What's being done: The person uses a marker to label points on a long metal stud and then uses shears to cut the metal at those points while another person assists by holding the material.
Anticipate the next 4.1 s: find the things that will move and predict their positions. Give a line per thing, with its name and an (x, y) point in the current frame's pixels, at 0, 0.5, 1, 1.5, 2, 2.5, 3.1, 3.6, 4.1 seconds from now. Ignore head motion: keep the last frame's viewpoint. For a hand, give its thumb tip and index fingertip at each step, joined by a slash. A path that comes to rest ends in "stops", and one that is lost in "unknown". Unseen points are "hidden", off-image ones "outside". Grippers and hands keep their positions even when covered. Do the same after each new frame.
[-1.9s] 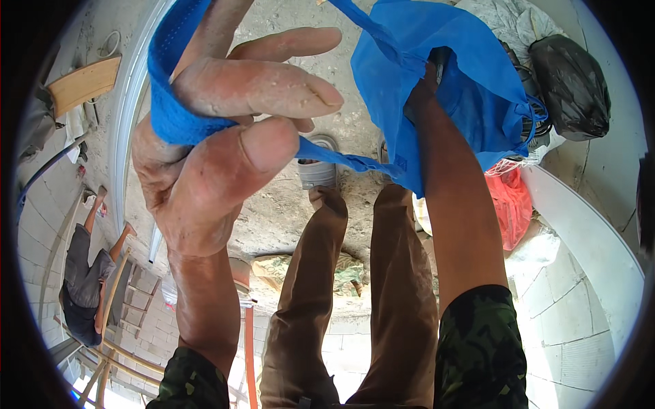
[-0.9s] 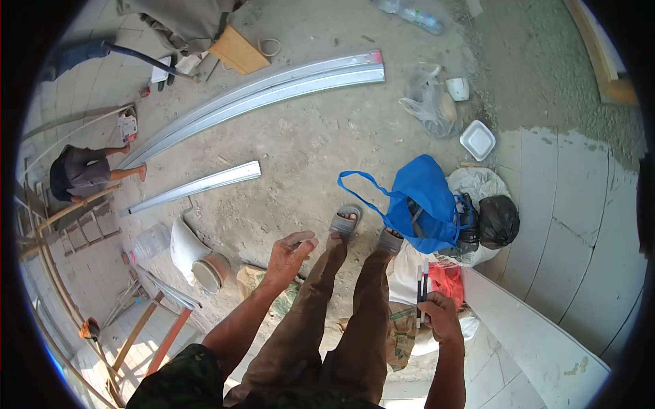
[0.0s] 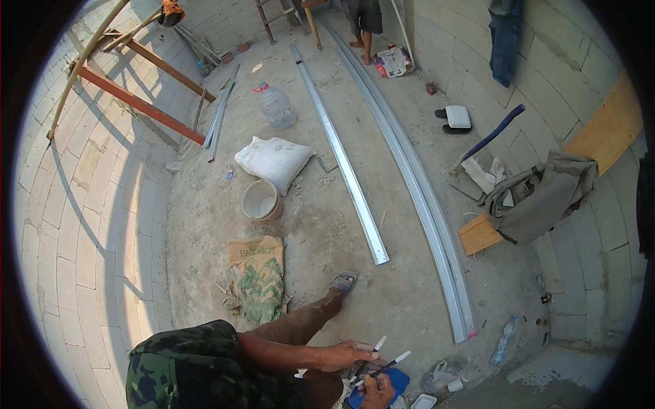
black marker with white cap: (383, 369) (403, 262) (429, 143) (389, 41) (361, 19) outside (394, 1) outside outside
black marker with white cap: (369, 357) (304, 193) (306, 131) (358, 48) (342, 31) (316, 25) (353, 15) (341, 14) (343, 11)
left hand: (376, 354)/(381, 362) (312, 194)/(315, 199) (316, 126)/(322, 130) (362, 37)/(376, 46) (343, 24)/(350, 26) (314, 21)/(320, 23) (353, 13)/(356, 15) (339, 13)/(341, 16) (341, 10)/(344, 13)
right hand: (368, 375)/(366, 375) (393, 268)/(413, 260) (432, 154)/(427, 152) (403, 37)/(393, 40) (356, 19)/(356, 22) outside outside/(392, 3) outside outside/(398, 2)

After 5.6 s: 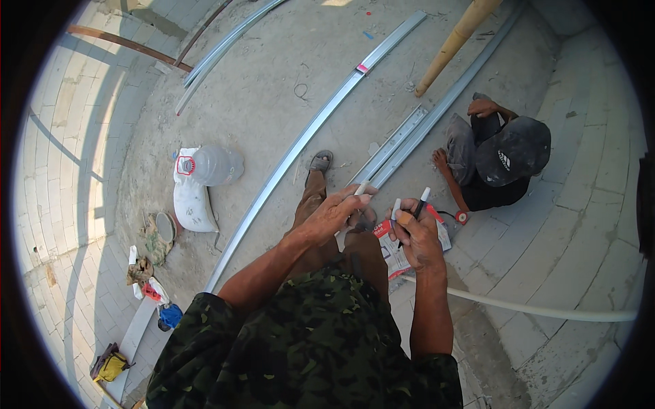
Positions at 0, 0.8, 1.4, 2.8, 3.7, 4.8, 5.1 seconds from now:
black marker with white cap: (416, 213) (336, 120) (366, 72) (350, 83) (458, 131) (510, 154) (501, 147)
black marker with white cap: (355, 198) (303, 78) (311, 78) (322, 82) (441, 119) (364, 151) (344, 181)
left hand: (367, 198)/(373, 194) (322, 81)/(325, 79) (313, 80)/(326, 74) (327, 87)/(337, 82) (459, 123)/(456, 121) (381, 146)/(384, 147) (357, 175)/(358, 175)
right hand: (400, 211)/(394, 210) (331, 118)/(336, 115) (360, 72)/(367, 69) (346, 84)/(353, 79) (452, 134)/(448, 127) (497, 151)/(496, 149) (488, 147)/(487, 146)

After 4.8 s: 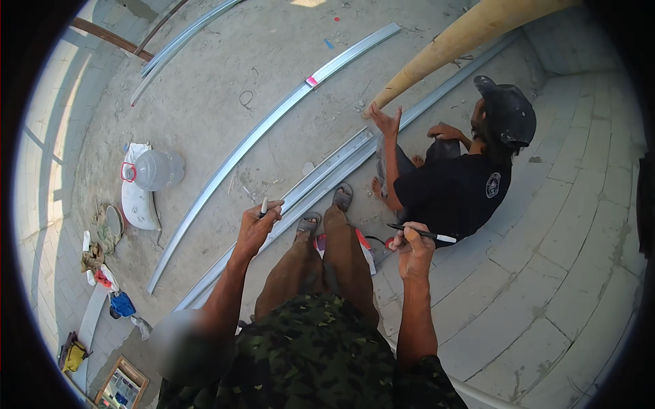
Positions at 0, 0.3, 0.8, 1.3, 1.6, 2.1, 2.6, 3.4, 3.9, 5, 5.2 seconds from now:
black marker with white cap: (423, 233) (416, 222) (435, 194) (412, 200) (415, 187) (470, 153) (478, 155) (410, 109) (391, 124) (382, 127) (381, 126)
black marker with white cap: (262, 212) (247, 232) (283, 237) (274, 209) (276, 201) (354, 204) (345, 192) (357, 139) (358, 150) (362, 144) (362, 144)
left hand: (278, 209)/(285, 206) (258, 228)/(262, 224) (294, 232)/(295, 229) (288, 202)/(288, 219) (290, 191)/(289, 213) (365, 190)/(363, 202) (357, 180)/(356, 194) (361, 140)/(356, 140) (362, 150)/(357, 147) (363, 145)/(362, 142) (363, 146)/(361, 142)
right hand: (408, 228)/(408, 225) (399, 221)/(399, 218) (420, 198)/(420, 194) (403, 199)/(405, 195) (407, 189)/(408, 183) (463, 156)/(463, 154) (470, 155)/(468, 156) (405, 114)/(404, 113) (386, 129)/(385, 129) (378, 131)/(378, 132) (377, 131)/(378, 132)

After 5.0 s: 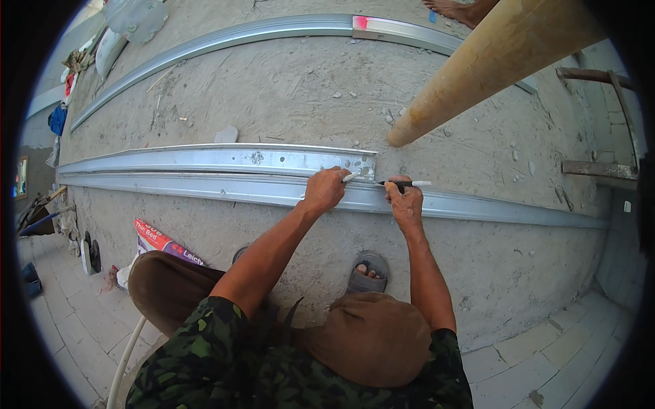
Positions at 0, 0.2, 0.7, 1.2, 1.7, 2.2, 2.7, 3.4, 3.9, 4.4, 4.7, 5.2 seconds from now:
black marker with white cap: (403, 183) (402, 181) (399, 179) (397, 179) (400, 182) (390, 197) (400, 174) (397, 167) (399, 176) (399, 194) (396, 182) (411, 183)
right hand: (389, 184)/(389, 185) (387, 182)/(387, 184) (384, 180)/(384, 183) (383, 183)/(383, 186) (385, 183)/(385, 185) (382, 196)/(383, 188) (386, 178)/(387, 181) (385, 172)/(387, 178) (386, 182)/(385, 182) (388, 195)/(388, 191) (385, 186)/(386, 182) (396, 186)/(396, 185)

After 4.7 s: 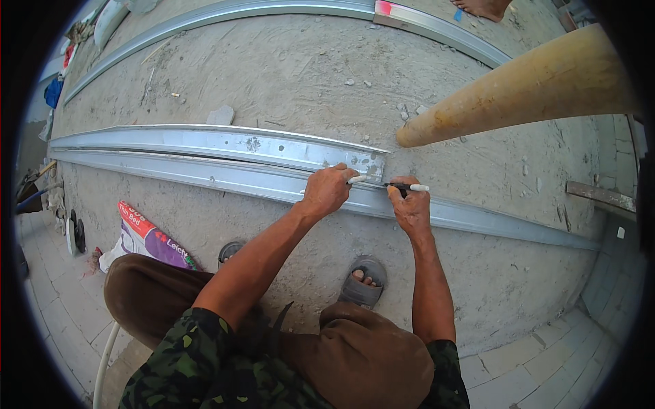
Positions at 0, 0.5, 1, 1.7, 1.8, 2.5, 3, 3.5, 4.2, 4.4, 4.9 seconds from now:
black marker with white cap: (405, 186) (423, 190) (431, 202) (379, 215) (383, 212) (380, 172) (398, 190) (319, 143) (334, 164) stops
black marker with white cap: (352, 181) (350, 181) (363, 173) (365, 209) (367, 210) (397, 253) (399, 223) (396, 242) (427, 214) (422, 190) (408, 181)
left hand: (348, 184)/(354, 176) (348, 183)/(354, 175) (385, 175)/(382, 170) (388, 183)/(396, 181) (388, 181)/(397, 178) (384, 188)/(399, 185) (405, 203)/(407, 208) (340, 118)/(340, 131) (351, 180)/(343, 172) stops
right hand: (393, 189)/(394, 184) (405, 191)/(406, 190) (413, 194)/(415, 185) (403, 219)/(406, 201) (402, 221)/(404, 207) (394, 260)/(393, 255) (401, 236)/(390, 230) (395, 253)/(393, 241) (423, 214)/(419, 202) (418, 191)/(413, 187) (404, 182)/(401, 183)

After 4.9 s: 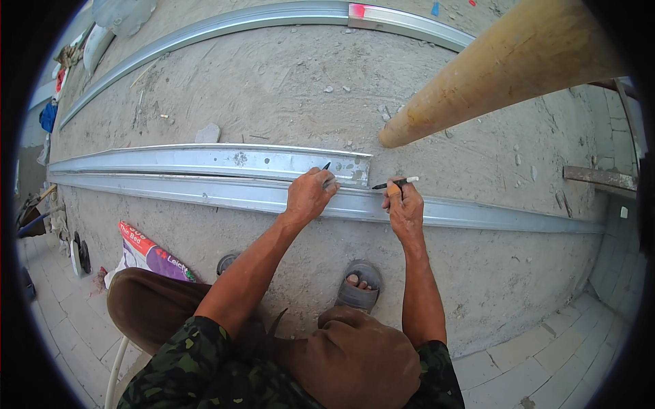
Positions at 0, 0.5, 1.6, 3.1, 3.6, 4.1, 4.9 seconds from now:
black marker with white cap: (322, 171) (323, 170) (326, 171) (154, 204) (139, 197) (143, 184) (188, 195)
black marker with white cap: (395, 183) (390, 183) (404, 219) (338, 151) (321, 155) (332, 138) (433, 202)
shorter silver metal stud: (208, 158) (208, 158) (208, 158) (139, 163) (161, 169) (193, 156) (196, 154)
left hand: (338, 186)/(330, 179) (338, 186)/(330, 180) (340, 186)/(332, 179) (134, 180)/(144, 185) (121, 177)/(127, 184) (141, 163)/(149, 169) (190, 157)/(193, 176)
right hand: (391, 184)/(388, 185) (388, 185)/(384, 184) (397, 221)/(396, 218) (347, 149)/(346, 149) (329, 154)/(327, 153) (334, 145)/(341, 141) (420, 201)/(419, 200)

